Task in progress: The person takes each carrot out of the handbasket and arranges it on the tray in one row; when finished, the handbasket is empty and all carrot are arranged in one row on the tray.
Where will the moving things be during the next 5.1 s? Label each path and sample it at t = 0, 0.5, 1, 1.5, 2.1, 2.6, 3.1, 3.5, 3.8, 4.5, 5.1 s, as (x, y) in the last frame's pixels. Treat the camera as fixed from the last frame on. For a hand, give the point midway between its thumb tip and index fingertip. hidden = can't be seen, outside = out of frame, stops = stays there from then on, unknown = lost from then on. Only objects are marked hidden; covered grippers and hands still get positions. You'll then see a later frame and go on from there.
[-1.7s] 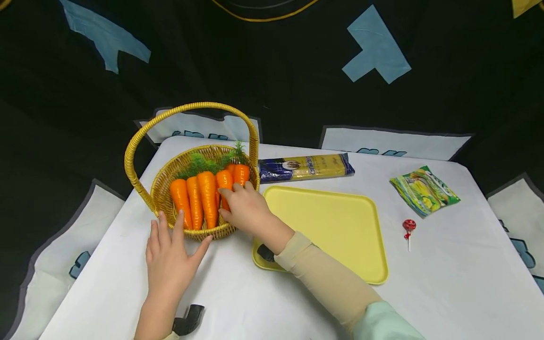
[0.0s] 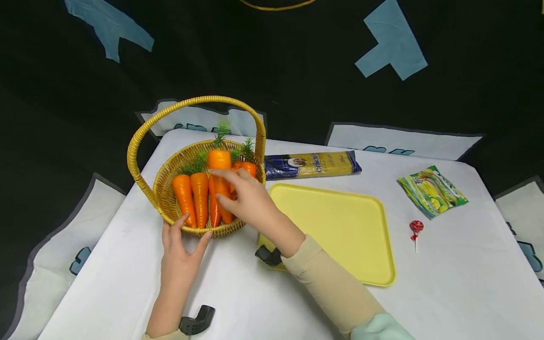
orange carrot with green top: (221, 182) (272, 206) (273, 228) stops
orange carrot with green top: (249, 172) (249, 172) (249, 172) (249, 172) (249, 172) (245, 175) (238, 174) (234, 177) (241, 177) (304, 211) (295, 232)
right hand: (208, 184) (258, 206) (260, 222) (257, 223) (250, 200) (230, 181) (224, 182) (220, 178) (230, 173) (293, 204) (284, 223)

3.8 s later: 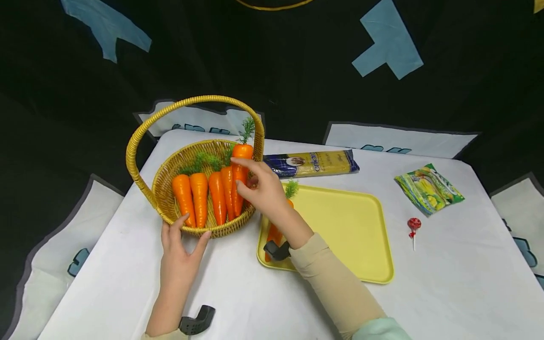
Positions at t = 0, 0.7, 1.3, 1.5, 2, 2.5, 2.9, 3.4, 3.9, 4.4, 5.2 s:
orange carrot with green top: (241, 176) (303, 210) (294, 231) (289, 227) (288, 229) (289, 229) (292, 212) stops
right hand: (229, 173) (292, 203) (283, 222) (277, 218) (276, 220) (278, 220) (279, 211) (244, 187) (225, 184) (216, 190) (214, 185)

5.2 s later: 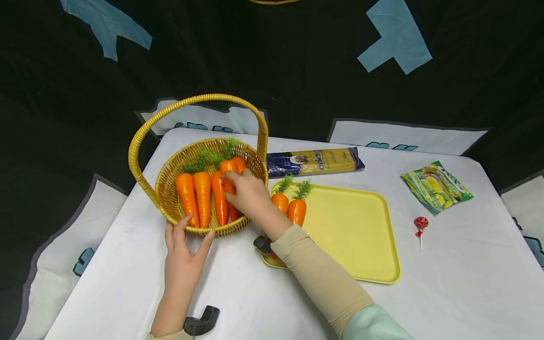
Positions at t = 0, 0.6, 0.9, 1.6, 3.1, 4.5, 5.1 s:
orange carrot with green top: (230, 186) (229, 184) (229, 182) (252, 191) (312, 234) (316, 216) (316, 216)
right hand: (218, 184) (217, 182) (218, 179) (244, 188) (301, 227) (308, 227) (287, 198)

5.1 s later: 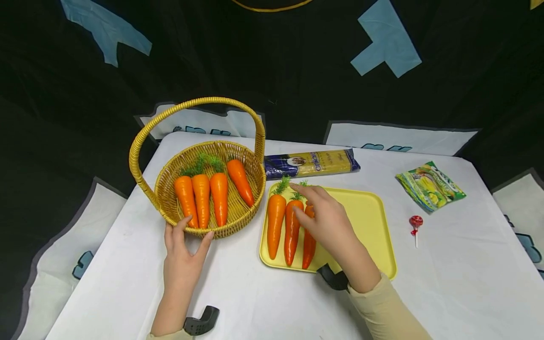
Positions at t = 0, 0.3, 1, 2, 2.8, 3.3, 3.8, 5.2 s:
orange carrot with short green top: (241, 181) (241, 181) (241, 181) (234, 172) (232, 171) (226, 165) (234, 167) (340, 226)
right hand: (285, 197) (256, 190) (223, 186) (227, 191) (228, 191) (222, 185) (226, 182) (323, 237)

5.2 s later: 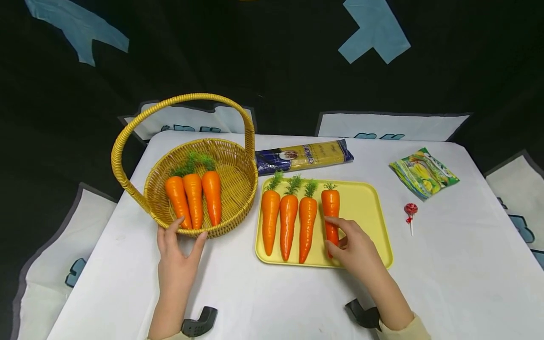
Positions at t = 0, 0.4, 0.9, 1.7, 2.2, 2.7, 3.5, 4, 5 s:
orange carrot with short green top: (331, 221) (324, 226) (318, 226) (309, 224) stops
right hand: (318, 231) (311, 235) (307, 240) (306, 215) (261, 196) (217, 192) (204, 198) (202, 201) (199, 204)

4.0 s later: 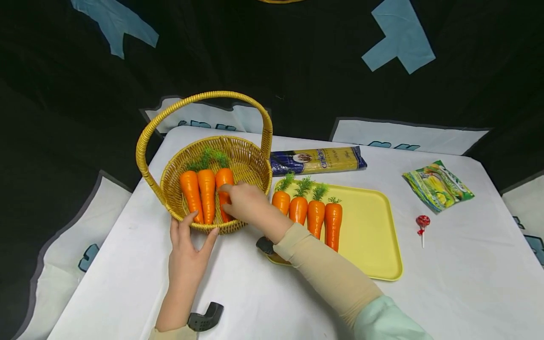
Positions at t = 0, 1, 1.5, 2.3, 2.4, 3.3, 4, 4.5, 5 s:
orange carrot with green top: (225, 193) (225, 190) (225, 186) (223, 177) (223, 177) (245, 179) (320, 197) (351, 221) (352, 233)
right hand: (215, 197) (212, 200) (216, 200) (213, 190) (212, 189) (234, 188) (306, 207) (337, 227) (338, 239)

